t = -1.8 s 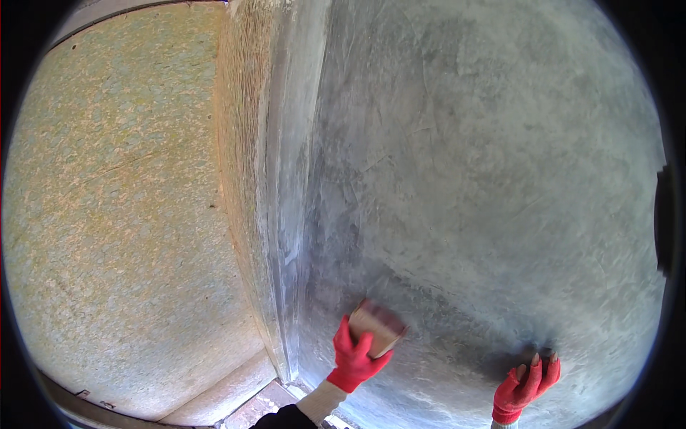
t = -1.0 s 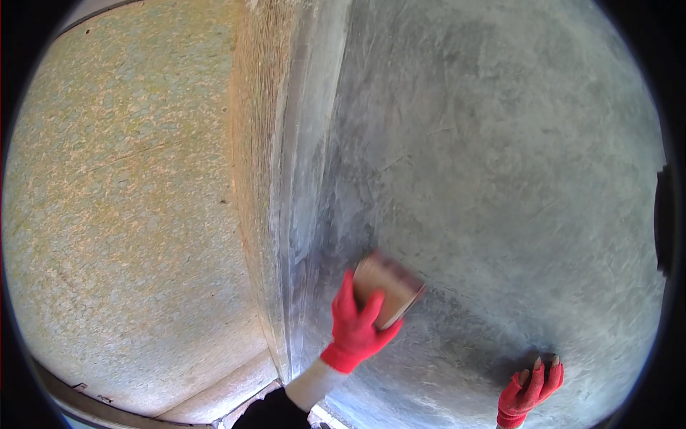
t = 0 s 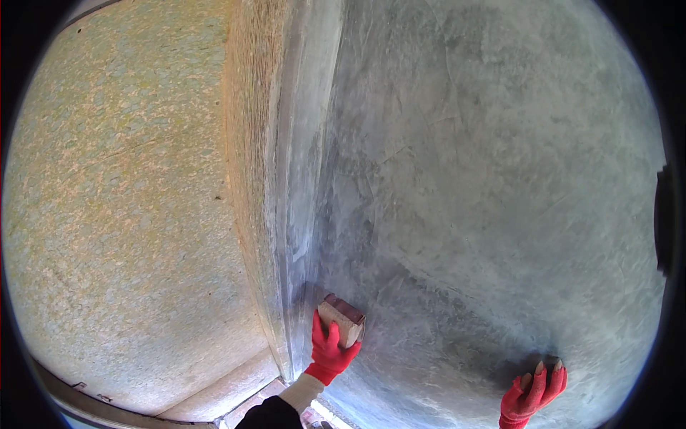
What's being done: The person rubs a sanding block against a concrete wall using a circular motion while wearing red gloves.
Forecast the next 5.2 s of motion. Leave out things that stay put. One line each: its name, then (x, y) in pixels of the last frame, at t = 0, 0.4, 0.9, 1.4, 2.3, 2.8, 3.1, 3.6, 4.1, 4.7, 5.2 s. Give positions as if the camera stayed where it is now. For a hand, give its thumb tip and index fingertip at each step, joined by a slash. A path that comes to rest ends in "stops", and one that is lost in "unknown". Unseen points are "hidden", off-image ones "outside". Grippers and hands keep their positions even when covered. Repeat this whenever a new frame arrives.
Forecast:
wooden sanding block: (342, 320) (354, 262) (367, 212) (362, 214) (326, 300) (333, 292) (353, 243) (341, 288) (337, 323) (365, 327) (370, 347)
left hand: (361, 332)/(339, 313) (369, 290)/(343, 260) (383, 251)/(355, 204) (375, 252)/(347, 206) (353, 308)/(330, 285) (354, 314)/(329, 291) (369, 279)/(342, 240) (364, 311)/(339, 284) (359, 334)/(332, 312) (385, 344)/(364, 327) (388, 357)/(371, 343)
right hand: (532, 375)/(546, 362) (536, 375)/(549, 362) (535, 375)/(549, 361) (538, 373)/(550, 360) (536, 372)/(548, 359) (535, 373)/(547, 361) (536, 373)/(547, 361) (533, 372)/(545, 360) (525, 373)/(534, 362) (525, 410)/(535, 395) (525, 412)/(541, 395)

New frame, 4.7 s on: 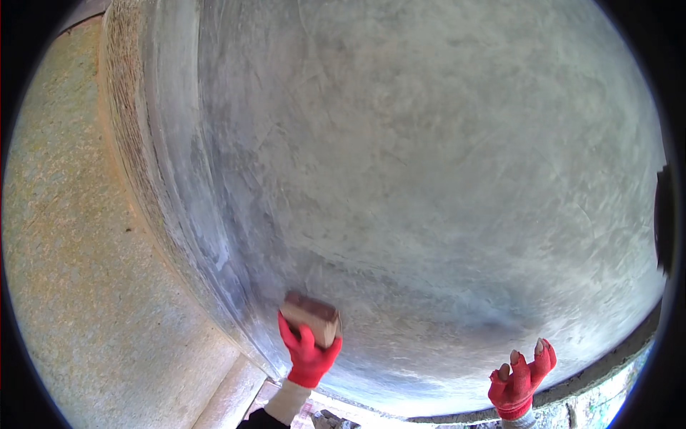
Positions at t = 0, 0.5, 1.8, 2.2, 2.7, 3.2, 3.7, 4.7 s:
wooden sanding block: (311, 319) (324, 336) (398, 314) (397, 362) (424, 356) (477, 343) (540, 321) (600, 347)
left hand: (339, 329)/(305, 321) (349, 340)/(320, 333) (414, 334)/(394, 318) (404, 369)/(402, 367) (430, 366)/(429, 364) (483, 369)/(478, 348) (483, 392)/(507, 380) (490, 388)/(511, 374)
right hand: (509, 367)/(516, 352) (511, 368)/(523, 350) (499, 384)/(509, 368) (488, 389)/(502, 372) (466, 391)/(482, 376) (455, 380)/(479, 376) (480, 358)/(542, 348) (573, 358)/(604, 359)

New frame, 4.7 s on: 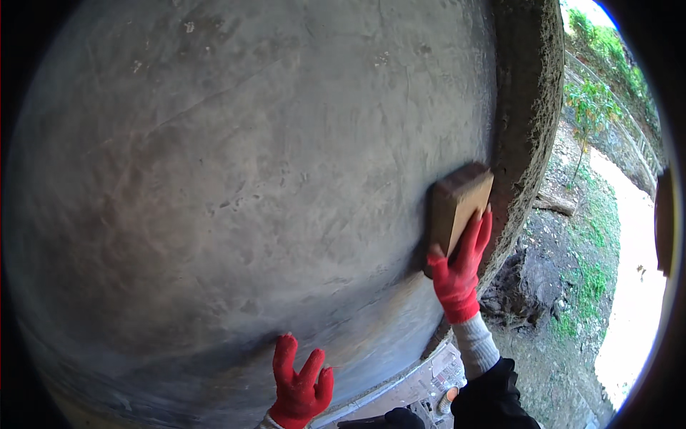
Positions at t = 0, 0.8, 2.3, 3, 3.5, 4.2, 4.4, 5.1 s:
wooden sanding block: (459, 210) (459, 238) (453, 287) (463, 254) (448, 299) (453, 268) (472, 216) (462, 248)
left hand: (328, 369)/(322, 351) (315, 372)/(310, 351) (314, 374)/(307, 351) (302, 377)/(298, 353) (304, 379)/(301, 355) (301, 379)/(295, 356) (305, 378)/(293, 355) (310, 386)/(307, 364)
right hand: (431, 252)/(480, 215) (433, 271)/(474, 245) (430, 306)/(466, 283) (439, 281)/(475, 254) (426, 318)/(459, 295) (430, 293)/(468, 265) (442, 254)/(486, 219) (433, 276)/(475, 251)

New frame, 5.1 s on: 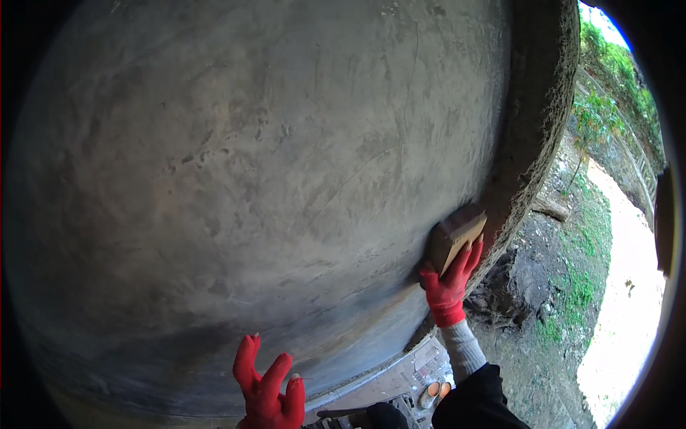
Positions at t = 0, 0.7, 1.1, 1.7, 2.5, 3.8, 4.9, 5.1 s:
wooden sanding block: (456, 238) (436, 285) (472, 198) (475, 174) (439, 271) (443, 268) (396, 305) (405, 235)
left hand: (286, 378)/(283, 354) (319, 394)/(313, 370) (311, 393)/(304, 368) (297, 404)/(287, 380) (299, 389)/(292, 367) (284, 375)/(274, 352) (283, 378)/(271, 356) (270, 378)/(257, 355)
right hand: (423, 266)/(470, 243) (413, 302)/(451, 276) (440, 232)/(487, 197) (442, 207)/(492, 167) (413, 290)/(452, 264) (420, 284)/(459, 260) (374, 322)/(403, 307) (370, 279)/(415, 249)

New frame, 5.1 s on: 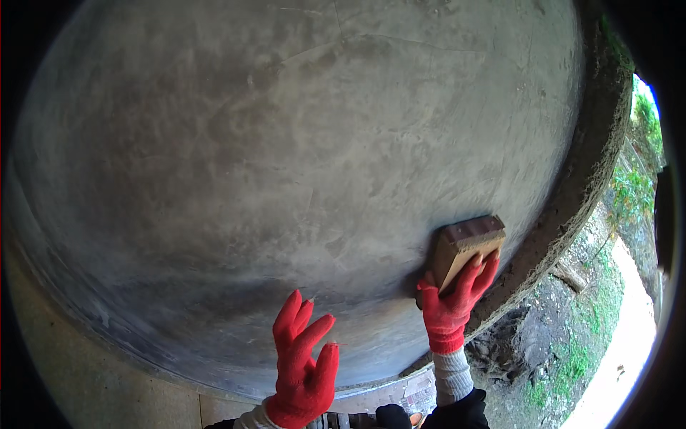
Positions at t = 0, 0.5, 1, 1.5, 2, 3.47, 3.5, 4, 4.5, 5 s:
wooden sanding block: (466, 250) (429, 271) (398, 280) (365, 299) (327, 331) (272, 330) (269, 324) (257, 331) (239, 335) (215, 332)
left hand: (328, 345)/(330, 318) (323, 346)/(323, 318) (316, 347)/(316, 320) (308, 347)/(302, 319) (289, 347)/(277, 325) (292, 339)/(267, 333) (289, 337)/(264, 332) (275, 335)/(246, 333) (261, 338)/(232, 336) (241, 332)/(209, 332)
right hand: (424, 283)/(475, 261) (391, 300)/(438, 281) (361, 310)/(402, 289) (336, 326)/(362, 307) (320, 351)/(325, 334) (324, 354)/(312, 338) (325, 354)/(312, 338) (325, 359)/(314, 345) (324, 358)/(312, 344) (326, 359)/(307, 347)

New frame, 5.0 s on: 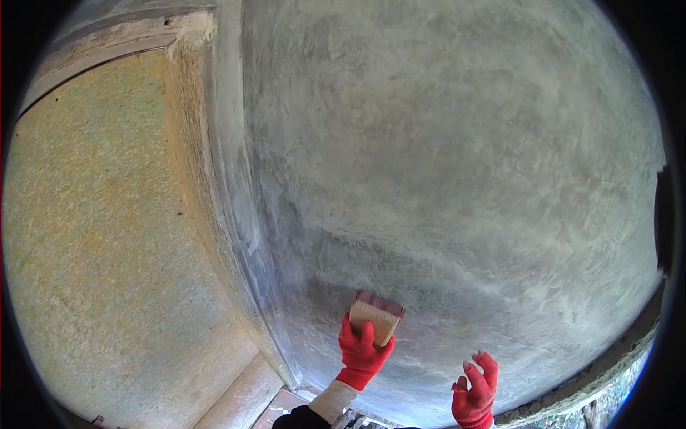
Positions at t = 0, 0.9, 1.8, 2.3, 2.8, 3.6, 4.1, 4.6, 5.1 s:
wooden sanding block: (375, 317) (366, 278) (339, 244) (315, 242) (303, 265) (291, 239) (275, 222) (364, 271) (520, 326)
left hand: (394, 328)/(377, 315) (380, 300)/(349, 276) (359, 272)/(321, 247) (340, 268)/(304, 241) (325, 285)/(291, 261) (314, 266)/(281, 243) (307, 253)/(270, 226) (380, 300)/(355, 277) (506, 365)/(520, 340)
right hand: (465, 379)/(468, 362) (464, 371)/(468, 355) (487, 324)/(488, 310) (486, 322)/(487, 307) (481, 323)/(481, 310) (479, 324)/(479, 311) (475, 324)/(475, 312) (447, 357)/(453, 341) (490, 349)/(535, 344)

